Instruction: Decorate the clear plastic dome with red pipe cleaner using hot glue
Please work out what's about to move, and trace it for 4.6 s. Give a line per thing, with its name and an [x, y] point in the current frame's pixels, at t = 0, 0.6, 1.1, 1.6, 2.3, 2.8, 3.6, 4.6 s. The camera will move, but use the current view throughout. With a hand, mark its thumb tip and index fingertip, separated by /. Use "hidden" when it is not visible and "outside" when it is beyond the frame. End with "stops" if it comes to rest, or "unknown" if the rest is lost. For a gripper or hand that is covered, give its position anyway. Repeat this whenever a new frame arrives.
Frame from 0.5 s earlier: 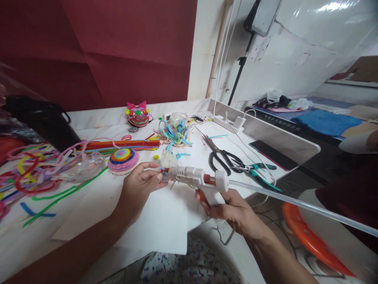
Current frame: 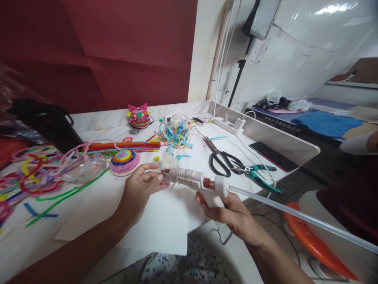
white hot glue gun: [204, 184] [205, 186] [206, 188] [207, 188] [210, 189] [225, 155] [223, 161] [223, 161]
left hand: [166, 173]/[157, 168] [168, 175]/[162, 170] [168, 174]/[167, 173] [168, 175]/[167, 173] [165, 173]/[166, 174] [166, 177]/[161, 173] [168, 177]/[171, 175] [168, 178]/[163, 173]
right hand: [208, 214]/[197, 203] [210, 218]/[196, 204] [207, 221]/[198, 209] [208, 221]/[198, 206] [213, 221]/[200, 202] [233, 168]/[226, 154] [168, 179]/[164, 178] [166, 179]/[173, 177]

